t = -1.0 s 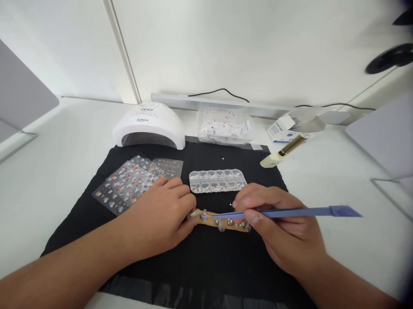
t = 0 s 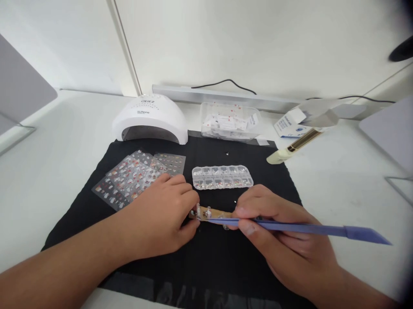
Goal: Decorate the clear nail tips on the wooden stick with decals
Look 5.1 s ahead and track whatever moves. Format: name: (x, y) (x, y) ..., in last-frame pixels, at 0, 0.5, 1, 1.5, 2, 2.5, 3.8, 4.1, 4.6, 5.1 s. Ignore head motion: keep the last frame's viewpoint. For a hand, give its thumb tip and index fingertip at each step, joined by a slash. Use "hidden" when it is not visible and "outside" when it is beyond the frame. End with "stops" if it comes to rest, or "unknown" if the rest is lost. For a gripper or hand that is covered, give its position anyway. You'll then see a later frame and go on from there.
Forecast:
blue-purple tweezers: (296, 227) (291, 221) (290, 223) (287, 229) (285, 221) (282, 217) (267, 194) stops
left hand: (195, 216)/(189, 216) (194, 213)/(190, 217) (191, 212)/(192, 217) (191, 222)/(196, 210) (193, 218)/(197, 212) stops
right hand: (240, 216)/(235, 223) (241, 212)/(236, 217) (238, 214)/(235, 215) (236, 219)/(231, 215) (237, 213)/(235, 210) (238, 211)/(236, 212) (226, 195)/(228, 200) stops

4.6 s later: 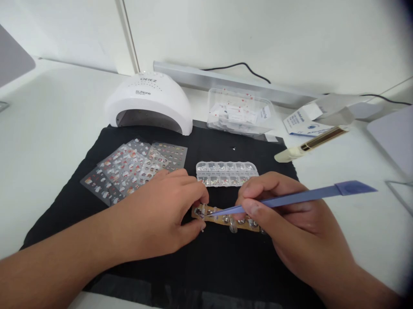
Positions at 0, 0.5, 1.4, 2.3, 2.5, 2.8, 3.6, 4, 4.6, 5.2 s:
blue-purple tweezers: (290, 199) (289, 199) (291, 198) (292, 199) (296, 198) (306, 196) (352, 207) (362, 208) (380, 213) (383, 213)
left hand: (197, 218)/(199, 213) (198, 218)/(199, 213) (195, 222)/(207, 204) (193, 213)/(200, 228) (194, 213)/(203, 228) (193, 211)/(204, 226) (194, 212)/(210, 223) (195, 208)/(207, 223) (204, 219)/(193, 203) (200, 218)/(201, 207)
right hand: (239, 196)/(243, 202) (239, 197)/(242, 202) (239, 197)/(243, 203) (239, 197)/(243, 202) (241, 195)/(245, 199) (253, 192)/(258, 194) (298, 190)/(309, 189) (304, 186)/(320, 188) (310, 187)/(331, 191) (308, 188)/(333, 189)

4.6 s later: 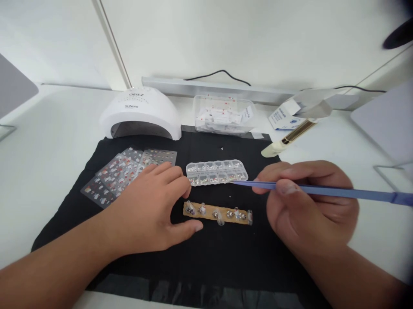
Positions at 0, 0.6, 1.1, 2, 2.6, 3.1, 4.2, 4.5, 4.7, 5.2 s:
blue-purple tweezers: (324, 191) (328, 191) (314, 202) (323, 225) (320, 231) (324, 231) (325, 231) (328, 229) (350, 239) (368, 291)
cartoon cat decal sheet: (117, 178) (117, 178) (117, 178) (116, 181) (115, 182) (116, 184) (99, 185) (117, 155) (144, 168) (185, 187)
left hand: (194, 216)/(183, 201) (190, 215)/(191, 204) (140, 154)/(142, 158) (162, 168)/(149, 146) (129, 155)/(120, 142) (133, 182)/(127, 146) (108, 167)/(105, 170) (115, 134)/(118, 142) (132, 139)/(130, 133) (154, 166)/(146, 134)
right hand: (275, 176)/(287, 177) (275, 177)/(290, 175) (256, 188)/(261, 186) (260, 196)/(265, 200) (253, 202)/(261, 208) (257, 200)/(265, 206) (256, 200)/(265, 209) (260, 196)/(270, 204) (267, 202)/(287, 210) (292, 245)/(324, 272)

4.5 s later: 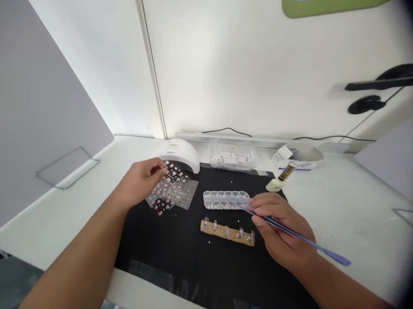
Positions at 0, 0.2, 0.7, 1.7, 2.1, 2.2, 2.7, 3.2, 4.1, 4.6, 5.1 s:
blue-purple tweezers: (290, 233) (299, 237) (304, 262) (288, 273) (297, 267) (306, 263) (311, 264) (300, 267) (287, 266) (295, 259) (295, 254)
cartoon cat decal sheet: (165, 180) (182, 189) (205, 198) (220, 218) (226, 228) (226, 231) (224, 237) (227, 239) (226, 238) (227, 240) (231, 241)
left hand: (167, 169)/(165, 173) (178, 172)/(175, 168) (189, 187)/(187, 171) (199, 203)/(205, 191) (206, 212)/(210, 194) (208, 218)/(210, 195) (210, 223)/(214, 206) (216, 230)/(225, 216) (216, 230)/(227, 219) (216, 232)/(227, 223) (216, 236)/(228, 229)
right hand: (254, 214)/(254, 214) (258, 218)/(261, 216) (272, 244)/(276, 245) (261, 254)/(268, 270) (275, 258)/(272, 252) (277, 254)/(276, 247) (272, 252)/(271, 245) (268, 260)/(263, 254) (264, 269)/(262, 258) (275, 262)/(267, 249) (280, 257)/(274, 246)

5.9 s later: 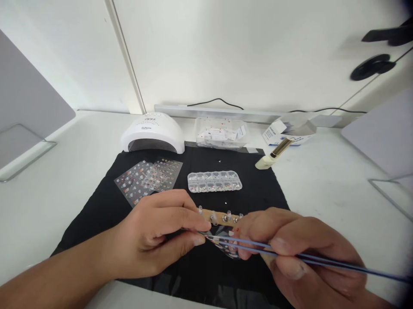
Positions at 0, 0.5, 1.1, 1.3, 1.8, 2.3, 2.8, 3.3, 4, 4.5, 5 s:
blue-purple tweezers: (308, 258) (307, 253) (310, 246) (303, 236) (265, 207) (253, 202) (246, 199) (244, 197) stops
cartoon cat decal sheet: (218, 239) (213, 238) (199, 236) (180, 203) (149, 186) (142, 178) stops
left hand: (199, 233)/(216, 229) (198, 232)/(216, 225) (194, 220)/(201, 209) (174, 182)/(173, 172) (158, 166)/(156, 154) (188, 217)/(193, 200) (188, 215)/(191, 208) stops
right hand: (283, 258)/(278, 252) (274, 252)/(268, 240) (276, 243)/(268, 235) (269, 229)/(261, 225) (234, 204)/(230, 210) (227, 202)/(225, 208) (223, 199)/(221, 207) (222, 198)/(221, 204) (220, 196)/(221, 202) stops

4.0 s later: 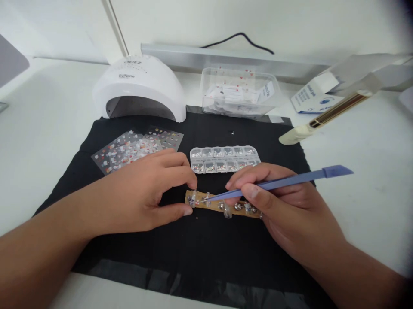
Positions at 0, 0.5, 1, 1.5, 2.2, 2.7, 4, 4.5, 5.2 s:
blue-purple tweezers: (277, 184) (277, 183) (278, 183) (278, 182) (275, 182) (271, 178) stops
right hand: (239, 183)/(239, 191) (242, 183)/(241, 190) (241, 182)/(242, 188) (241, 180)/(239, 186) (241, 180)/(239, 186) (240, 175)/(241, 182) (238, 174)/(239, 180) stops

